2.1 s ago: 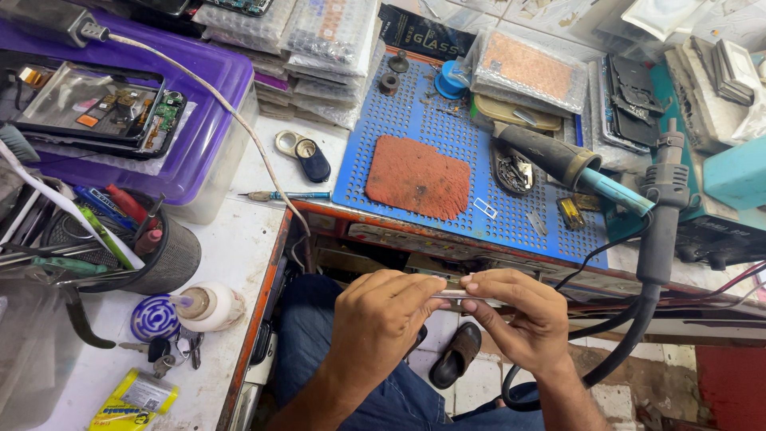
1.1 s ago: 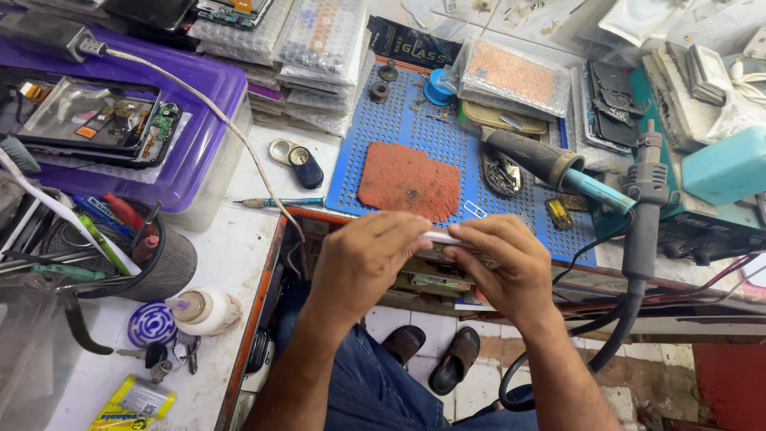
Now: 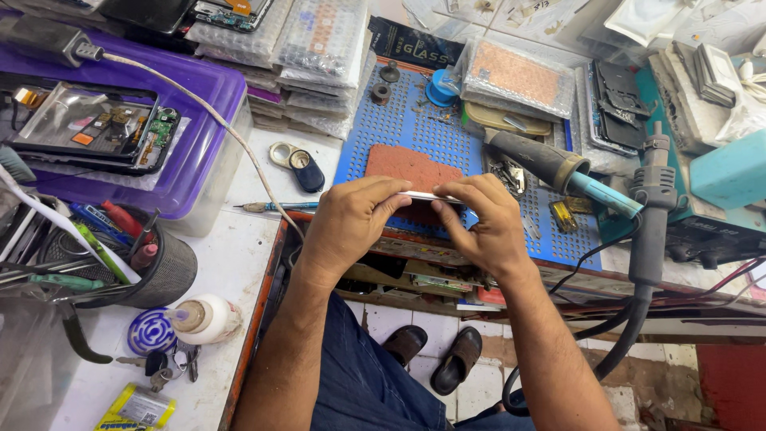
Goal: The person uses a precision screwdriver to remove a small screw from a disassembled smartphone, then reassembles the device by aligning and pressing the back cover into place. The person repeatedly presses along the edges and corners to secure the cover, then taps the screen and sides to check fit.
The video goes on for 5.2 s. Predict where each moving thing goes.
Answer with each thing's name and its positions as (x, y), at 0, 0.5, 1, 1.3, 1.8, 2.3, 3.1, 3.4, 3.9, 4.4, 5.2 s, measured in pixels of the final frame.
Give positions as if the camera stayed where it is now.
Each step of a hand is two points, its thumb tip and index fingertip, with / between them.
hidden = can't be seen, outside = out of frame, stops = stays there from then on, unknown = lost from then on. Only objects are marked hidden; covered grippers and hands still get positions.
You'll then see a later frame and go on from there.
white smartphone: (419, 196) (413, 194) (414, 195) (425, 200) (442, 199) (454, 203) (461, 206) (462, 197) (459, 225) stops
left hand: (409, 198)/(407, 182) (411, 195)/(408, 184) (412, 197)/(409, 185) (409, 198)/(407, 186) (441, 206)/(443, 187) (447, 203)/(445, 194) (446, 202)/(442, 190) (452, 209)/(447, 175) (452, 217)/(454, 197) (453, 225)/(453, 206) (467, 238)/(466, 212)
right hand: (434, 205)/(436, 188) (422, 201)/(425, 191) (422, 203)/(425, 191) (440, 210)/(451, 181) (454, 206)/(457, 193) (467, 213)/(479, 185) (468, 223)/(483, 189) (479, 214)/(488, 195) (482, 226)/(503, 195) (486, 228)/(500, 209) (489, 234)/(502, 217)

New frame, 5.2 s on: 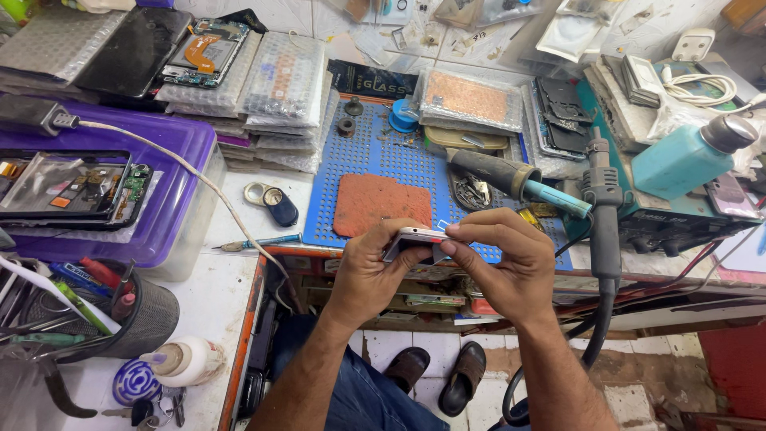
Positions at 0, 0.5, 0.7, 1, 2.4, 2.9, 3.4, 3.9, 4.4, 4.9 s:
white smartphone: (418, 243) (420, 244) (420, 247) (413, 249) (393, 241) stops
left hand: (428, 253)/(425, 229) (433, 257)/(429, 234) (435, 261)/(430, 237) (412, 245)/(408, 226) (381, 234)/(381, 214) (365, 231)/(368, 204) (367, 233)/(369, 208) (414, 262)/(395, 217) (410, 253)/(391, 222) (413, 250)/(388, 222)
right hand: (446, 248)/(454, 230) (436, 256)/(441, 229) (435, 256)/(441, 234) (431, 270)/(456, 212) (426, 275)/(441, 258) (428, 288)/(445, 265) (435, 290)/(448, 274) (432, 292)/(450, 269) (423, 277)/(431, 267) (431, 268)/(429, 260)

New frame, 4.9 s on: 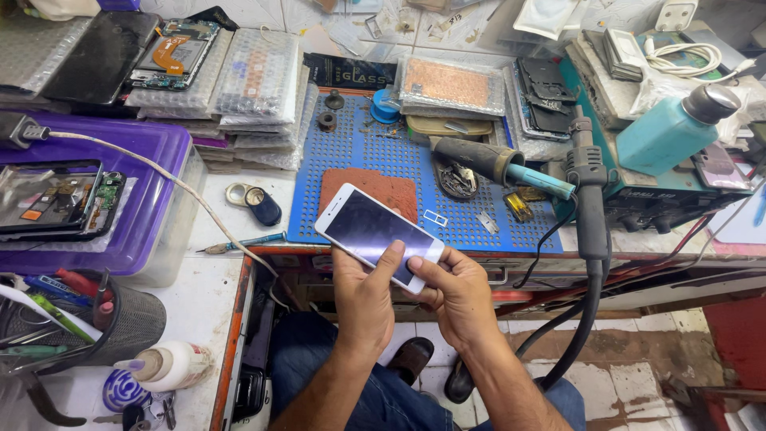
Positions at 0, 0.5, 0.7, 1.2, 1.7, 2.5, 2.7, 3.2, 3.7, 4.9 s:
white smartphone: (378, 237) (355, 261) (376, 271) (387, 285) (395, 297) (390, 289) (394, 291) (343, 225) (386, 172) (377, 171)
small white SIM tray: (434, 218) (434, 218) (431, 220) (427, 246) (435, 247) (423, 252) hidden hidden hidden hidden
left hand: (397, 243)/(371, 216) (371, 264)/(355, 237) (381, 279)/(367, 252) (390, 294)/(391, 268) (397, 296)/(408, 268) (395, 293)/(396, 264) (401, 297)/(401, 268) (351, 238)/(348, 211) (389, 184)/(389, 183) (381, 170)/(382, 152)
right hand: (418, 260)/(416, 252) (442, 231)/(446, 219) (438, 225)/(445, 218) (441, 243)/(443, 225) (447, 248)/(454, 243) (437, 259)/(437, 245) (427, 267)/(427, 247) (388, 308)/(383, 295) outside/(234, 416) (372, 417)/(383, 383)

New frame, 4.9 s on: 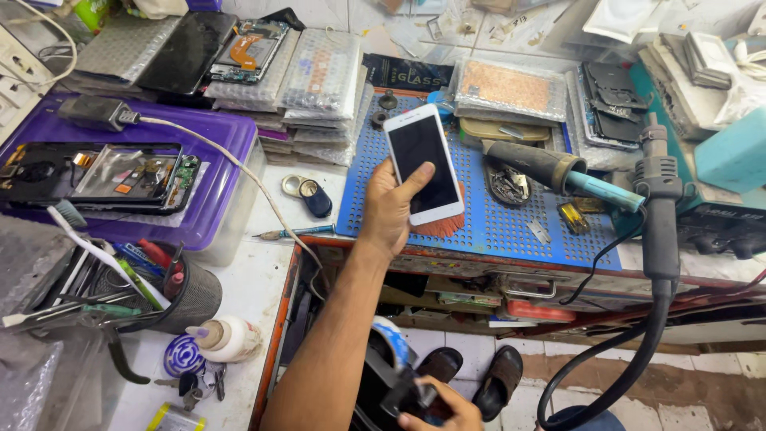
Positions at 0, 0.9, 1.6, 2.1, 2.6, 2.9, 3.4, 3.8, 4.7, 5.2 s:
white smartphone: (424, 164) (394, 231) (393, 216) (390, 230) (377, 241) (388, 245) (391, 249) (388, 248) (393, 258) (393, 261)
black tape dispenser with blue roll: (393, 371) (414, 162) stops
piece of clear tape: hidden hidden (413, 167) (425, 189) (457, 255) (450, 289) (446, 285) (447, 283) hidden hidden
left hand: (428, 163)/(429, 145) (397, 231)/(400, 202) (397, 216)/(390, 177) (397, 233)/(387, 201) (385, 246)/(371, 215) (399, 256)/(381, 222) (401, 258)/(382, 225) (404, 256)/(380, 223) (423, 267)/(388, 228) (428, 271)/(385, 233)
right hand: (404, 412)/(416, 380) (441, 179)/(458, 152) (425, 170)/(449, 152) (424, 195)/(458, 185) (490, 268)/(488, 248) (443, 297)/(443, 266) (439, 290)/(438, 276) (451, 283)/(437, 274) (468, 293)/(489, 256) (462, 290)/(517, 252)

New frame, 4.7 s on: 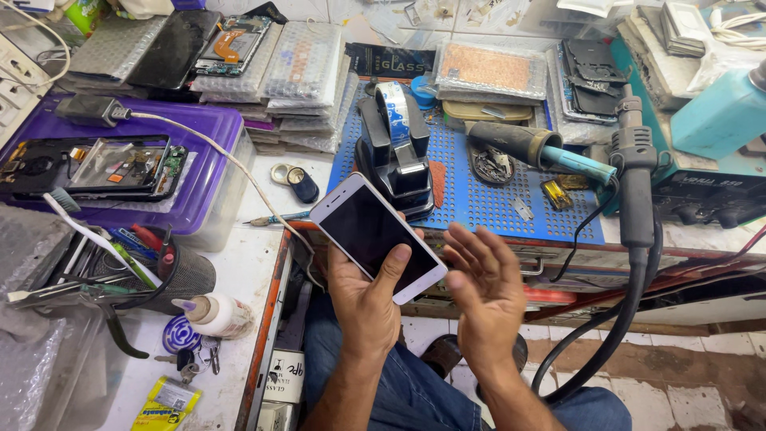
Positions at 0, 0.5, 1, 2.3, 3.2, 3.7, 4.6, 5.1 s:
white smartphone: (378, 238) (379, 242) (383, 245) (381, 250) (384, 260) (397, 256) (394, 223) (389, 218)
left hand: (406, 246)/(374, 210) (411, 249)/(371, 215) (415, 257)/(374, 216) (421, 261)/(358, 216) (422, 274)/(367, 224) (425, 270)/(395, 229) (384, 203)/(384, 175) (380, 198)/(379, 172)
right hand: (451, 273)/(473, 237) (447, 271)/(502, 235) (455, 271)/(450, 259) (452, 279)/(510, 247) (462, 263)/(456, 272) (458, 268)/(427, 273) (415, 143)/(436, 136) (413, 166)/(439, 146)

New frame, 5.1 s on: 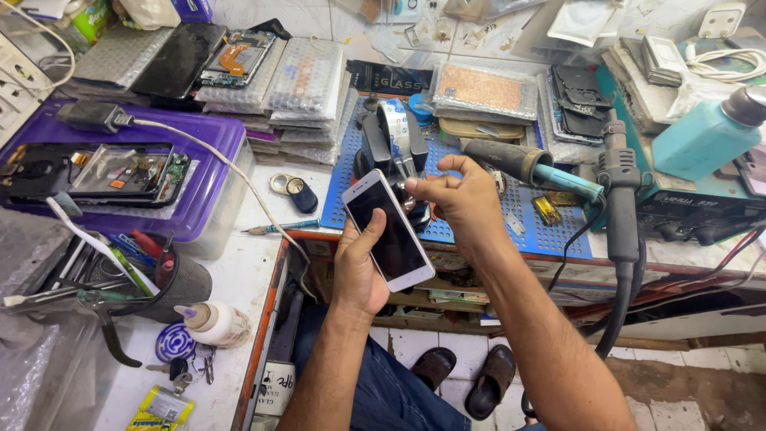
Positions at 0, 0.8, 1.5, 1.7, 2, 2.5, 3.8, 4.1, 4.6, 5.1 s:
white smartphone: (388, 230) (390, 255) (387, 258) (379, 260) (391, 266) (404, 279) (396, 248) (394, 274) (404, 284) (415, 298)
piece of clear tape: (408, 174) (418, 194) (395, 213) (400, 219) (405, 225) hidden hidden hidden hidden hidden
piece of clear tape: hidden hidden hidden hidden hidden hidden (413, 186) (416, 187) (434, 267) (428, 273)
left hand: (380, 210)/(379, 184) (386, 233)/(380, 210) (382, 224)/(382, 210) (379, 220)/(378, 213) (390, 230)/(387, 221) (404, 246)/(406, 233) (392, 236)/(395, 211) (399, 272)/(393, 240) (406, 293)/(405, 263) (416, 308)/(413, 280)
right hand: (413, 180)/(438, 161) (482, 222)/(461, 180) (404, 296)/(460, 199) (403, 275)/(467, 207) (419, 231)/(423, 219) (423, 233)/(409, 238) (417, 190)/(442, 177) (414, 192)/(444, 180) (447, 273)/(454, 228) (430, 280)/(444, 226)

